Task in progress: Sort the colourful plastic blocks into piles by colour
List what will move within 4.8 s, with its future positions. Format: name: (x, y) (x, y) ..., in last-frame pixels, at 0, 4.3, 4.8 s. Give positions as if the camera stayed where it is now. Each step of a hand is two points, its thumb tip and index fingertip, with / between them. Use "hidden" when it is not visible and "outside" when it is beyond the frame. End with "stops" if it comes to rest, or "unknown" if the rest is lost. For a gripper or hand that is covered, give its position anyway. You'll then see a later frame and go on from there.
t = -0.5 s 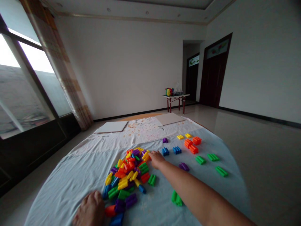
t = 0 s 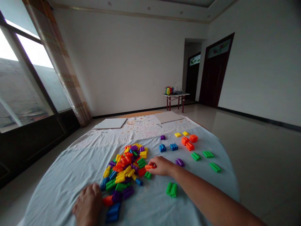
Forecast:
right hand: (150, 172)/(149, 169) (165, 140)/(161, 136) (163, 141)/(160, 138)

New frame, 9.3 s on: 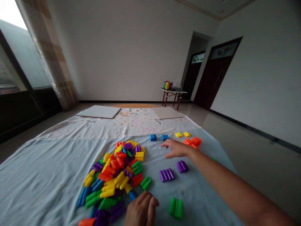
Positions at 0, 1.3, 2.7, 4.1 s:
small purple block: (182, 164) (181, 163) (173, 147) (173, 147)
purple two-tube block: (183, 169) (181, 168) (173, 150) (173, 150)
chunky green block: (176, 208) (176, 208) (178, 207) (178, 174)
right hand: (166, 157)/(160, 147) (182, 173)/(172, 156) (176, 219)/(170, 188) (181, 184)/(174, 167)

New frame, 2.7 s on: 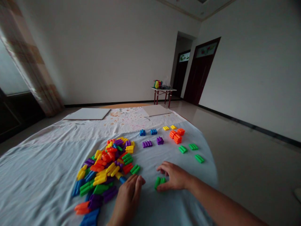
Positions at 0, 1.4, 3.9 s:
chunky green block: (160, 183) (162, 160) (152, 160)
green plastic block: (193, 147) (193, 147) (185, 147)
right hand: (159, 193)/(156, 172) (165, 168)/(160, 155) (186, 152)/(180, 146)

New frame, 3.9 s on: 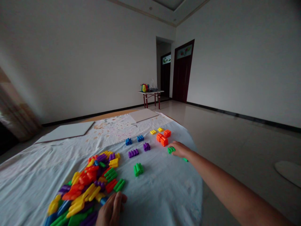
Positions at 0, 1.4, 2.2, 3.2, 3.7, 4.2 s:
green plastic block: (171, 149) (153, 162) stops
green two-tube block: (185, 159) (160, 172) stops
green two-tube block: (119, 185) (119, 185) (118, 190) (158, 174) (155, 175) (155, 178)
left hand: (122, 196)/(125, 204) (123, 196)/(125, 203) (90, 206)/(101, 211) (87, 214)/(100, 215) unknown
right hand: (173, 154)/(167, 149) (156, 179)/(154, 168) (115, 199)/(113, 190) (169, 176)/(157, 168) (160, 180)/(152, 173) (157, 181)/(151, 169)

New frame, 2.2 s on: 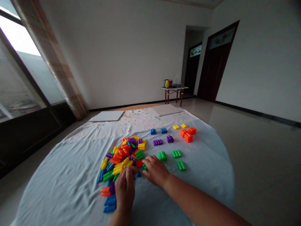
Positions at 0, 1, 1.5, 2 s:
green two-tube block: (145, 166) (181, 164) (178, 164) (178, 166)
right hand: (143, 172)/(142, 165) (193, 169)/(180, 158) (183, 170)/(174, 162) (180, 169)/(175, 158)

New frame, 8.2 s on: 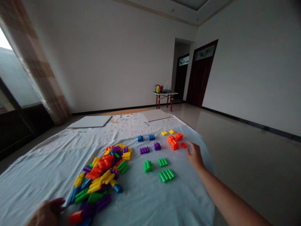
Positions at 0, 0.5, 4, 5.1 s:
green plastic block: (123, 167) (123, 167) (163, 160) (161, 163)
right hand: (187, 149)/(186, 143) (175, 147)/(175, 140) (166, 165)/(162, 155) outside/(75, 216)

